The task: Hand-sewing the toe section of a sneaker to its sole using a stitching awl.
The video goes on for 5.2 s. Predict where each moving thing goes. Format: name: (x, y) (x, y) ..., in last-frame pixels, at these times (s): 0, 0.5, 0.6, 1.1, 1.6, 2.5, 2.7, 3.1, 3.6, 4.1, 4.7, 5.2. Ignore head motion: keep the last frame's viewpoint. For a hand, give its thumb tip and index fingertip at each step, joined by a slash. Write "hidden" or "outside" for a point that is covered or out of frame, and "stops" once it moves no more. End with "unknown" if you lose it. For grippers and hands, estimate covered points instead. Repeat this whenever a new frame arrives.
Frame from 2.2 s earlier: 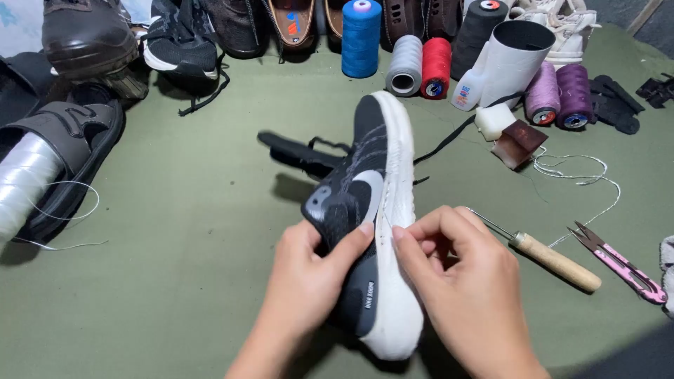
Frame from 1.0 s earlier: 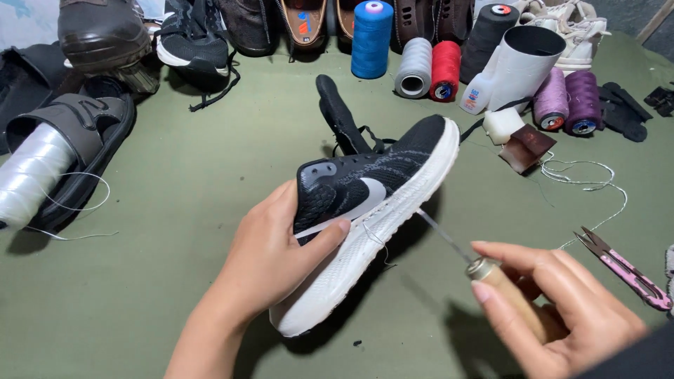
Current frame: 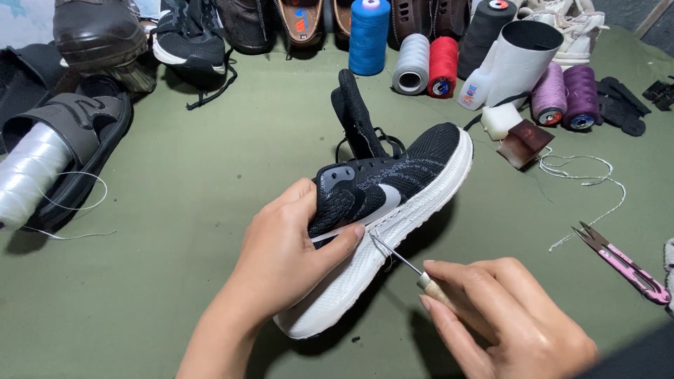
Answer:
black sneaker with white sole: (374, 214) (380, 215) (381, 216) (379, 215) (384, 217) (393, 216) (396, 223) (399, 243) (422, 249) (419, 233) (367, 178) (371, 180)
wooden-handled stitching awl: (434, 290) (418, 284) (416, 282) (421, 277) (425, 279) (452, 310) (468, 313) (477, 313) (507, 327) (492, 315) (409, 251) (406, 251)
white stitching thread: (382, 251) (382, 251) (382, 251) (382, 251) (382, 251) (313, 265) (325, 272) (339, 269) (335, 276) (330, 262) (301, 196) (303, 200)
left hand: (356, 227)/(325, 229) (362, 233)/(330, 233) (362, 235)/(336, 234) (362, 235)/(335, 230) (367, 239)/(334, 240) (386, 292)/(371, 280) (386, 290)/(396, 282) (400, 286)/(402, 281) (386, 281)/(390, 287) (385, 276)/(389, 309) (329, 220)/(344, 240) (336, 221)/(345, 243)
right hand: (433, 282)/(426, 273) (427, 274)/(427, 266) (423, 274)/(430, 268) (419, 286)/(430, 264) (427, 281)/(427, 269) (431, 313)/(466, 245) (445, 315)/(485, 238) (460, 318)/(458, 255) (453, 318)/(494, 284) (448, 305)/(484, 265) (387, 254)/(415, 188) (390, 252)/(412, 190)

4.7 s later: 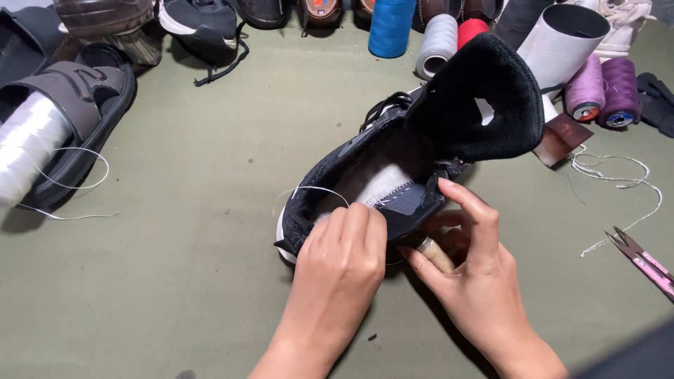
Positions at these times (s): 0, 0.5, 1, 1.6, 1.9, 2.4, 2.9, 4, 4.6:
black sneaker with white sole: (395, 174) (400, 176) (402, 178) (405, 182) (404, 183) (404, 182) (417, 194) (412, 172) (411, 194)
wooden-handled stitching awl: (435, 254) (433, 254) (426, 254) (423, 255) (421, 256) (419, 257) (422, 261) (488, 282) (456, 317)
white stitching thread: (324, 191) (327, 194) (331, 200) (332, 198) (332, 198) (331, 197) (391, 251) (401, 241) (411, 247)
left hand: (353, 218)/(368, 240) (361, 219)/(369, 243) (366, 224)/(372, 234) (365, 224)/(375, 240) (369, 222)/(375, 232) (376, 220)/(378, 225) (365, 236)/(372, 221) (368, 223)/(346, 218) (386, 241)/(363, 238)
right hand: (409, 255)/(447, 186) (415, 254)/(442, 189) (417, 257)/(437, 184) (416, 258)/(426, 182) (415, 261)/(424, 181) (412, 263)/(424, 179) (414, 269)/(433, 175) (467, 280)/(464, 256) (437, 308)/(434, 292)

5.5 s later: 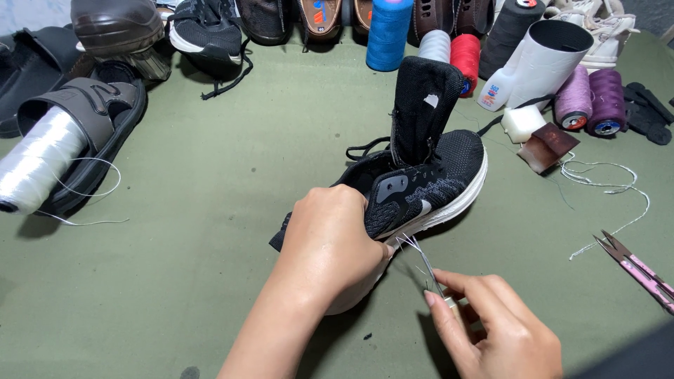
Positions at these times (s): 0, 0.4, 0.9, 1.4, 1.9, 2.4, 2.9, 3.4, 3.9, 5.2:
black sneaker with white sole: (403, 204) (403, 204) (400, 200) (387, 198) (369, 216) (371, 218) (371, 219) (360, 219) (352, 215) (347, 215)
wooden-handled stitching awl: (449, 303) (446, 300) (453, 300) (551, 248) (503, 292) stops
white stitching thread: (415, 251) (412, 255) (407, 258) (408, 228) (408, 193) (401, 209) (400, 215) (307, 232) (303, 279) (351, 254)
left hand: (371, 247)/(359, 247) (374, 248)/(360, 246) (382, 251)/(359, 234) (395, 226)/(350, 210) (372, 230)/(376, 219) (313, 233)/(326, 229) (333, 269)/(351, 269) (301, 236)/(310, 238) (283, 248)/(295, 250) (307, 257)/(311, 257)
right hand: (434, 293)/(431, 280) (440, 300)/(432, 283) (446, 300)/(434, 289) (554, 249)/(547, 237) (432, 227)/(436, 171) (430, 222)/(424, 233) (435, 230)/(431, 238) (379, 246)/(383, 261) (373, 261)/(371, 277) (363, 260)/(365, 274)

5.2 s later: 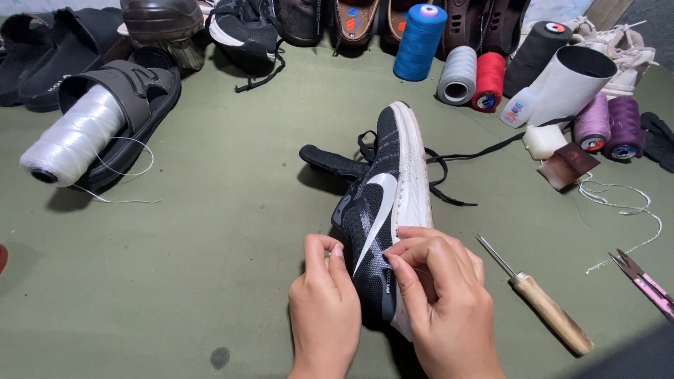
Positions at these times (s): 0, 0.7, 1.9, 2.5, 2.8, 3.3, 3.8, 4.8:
black sneaker with white sole: (384, 215) (384, 215) (389, 216) (389, 216) (389, 215) (387, 217) (391, 214) (416, 207)
wooden-handled stitching awl: (537, 298) (537, 298) (537, 298) (537, 298) (537, 298) (537, 298) (537, 298) (516, 290)
white stitching thread: (381, 254) (382, 255) (386, 255) (386, 257) (386, 261) (385, 263) (398, 251) (441, 251)
left hand: (333, 253)/(336, 255) (336, 254)/(337, 255) (358, 233)/(367, 235) (373, 229)/(392, 224) (374, 229)/(385, 239) (377, 229)/(393, 223) (389, 242)/(385, 261) (396, 216)/(351, 224)
right hand: (398, 258)/(399, 272) (396, 258)/(399, 275) (397, 260)/(401, 276) (397, 263)/(399, 280) (397, 265)/(396, 277) (398, 266)/(399, 281) (404, 261)/(405, 275) (500, 307)/(509, 272)

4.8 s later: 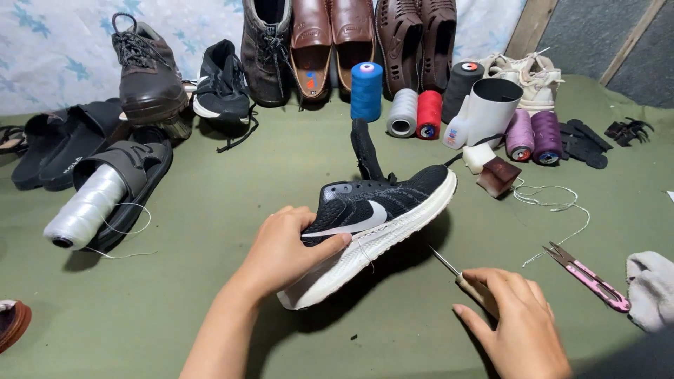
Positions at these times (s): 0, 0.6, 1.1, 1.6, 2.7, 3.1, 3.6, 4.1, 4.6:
black sneaker with white sole: (363, 228) (370, 231) (373, 233) (375, 235) (376, 236) (378, 237) (376, 235) (380, 237) (382, 240)
wooden-handled stitching awl: (474, 292) (488, 289) (473, 301) (425, 301) (406, 288) (401, 285) (395, 282) (395, 280) (379, 275)
left hand: (347, 238)/(311, 250) (348, 243)/(343, 241) (349, 245)/(350, 235) (354, 248)/(310, 254) (355, 250)/(313, 256) (358, 251)/(312, 255) (358, 250)/(315, 256) (359, 254)/(323, 262) (363, 258)/(319, 264)
right hand: (461, 310)/(465, 276) (483, 286)/(481, 266) (467, 307)/(477, 285) (426, 308)/(419, 286) (413, 300)/(398, 285) (420, 304)/(392, 283) (417, 295)/(391, 279) (412, 283)/(390, 279) (393, 289)/(381, 270)

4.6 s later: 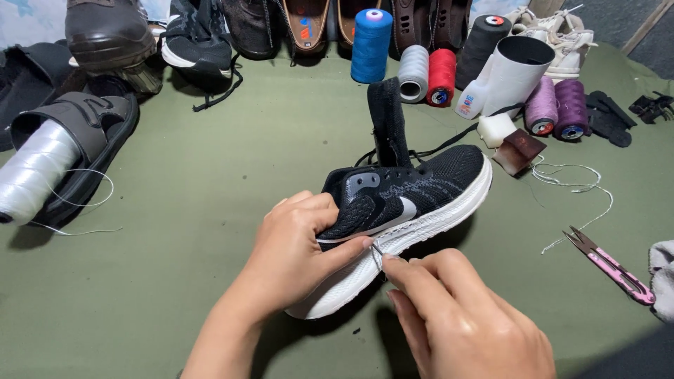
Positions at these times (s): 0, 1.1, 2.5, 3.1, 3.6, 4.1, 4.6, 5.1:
black sneaker with white sole: (390, 221) (404, 232) (392, 243) (384, 240) (386, 238) (379, 191) (384, 188) (394, 190)
wooden-handled stitching awl: (390, 265) (423, 294) (437, 307) (430, 316) (436, 313) (384, 251) (381, 251) (377, 236)
white stitching thread: (376, 258) (346, 230) (341, 271) (339, 264) (341, 258) (373, 228) (378, 238) (377, 244)
left hand: (366, 240)/(316, 247) (386, 280)/(346, 245) (379, 307)/(389, 300) (382, 302)/(389, 298) (376, 303)/(387, 297) (353, 227)/(342, 223) (360, 225)/(346, 218) (364, 232)/(352, 218)
right hand: (405, 281)/(392, 259) (405, 302)/(449, 216) (418, 305)/(439, 237) (430, 305)/(426, 232) (443, 310)/(430, 236) (384, 260)/(398, 192) (380, 258)/(385, 227) (385, 274)/(381, 254)

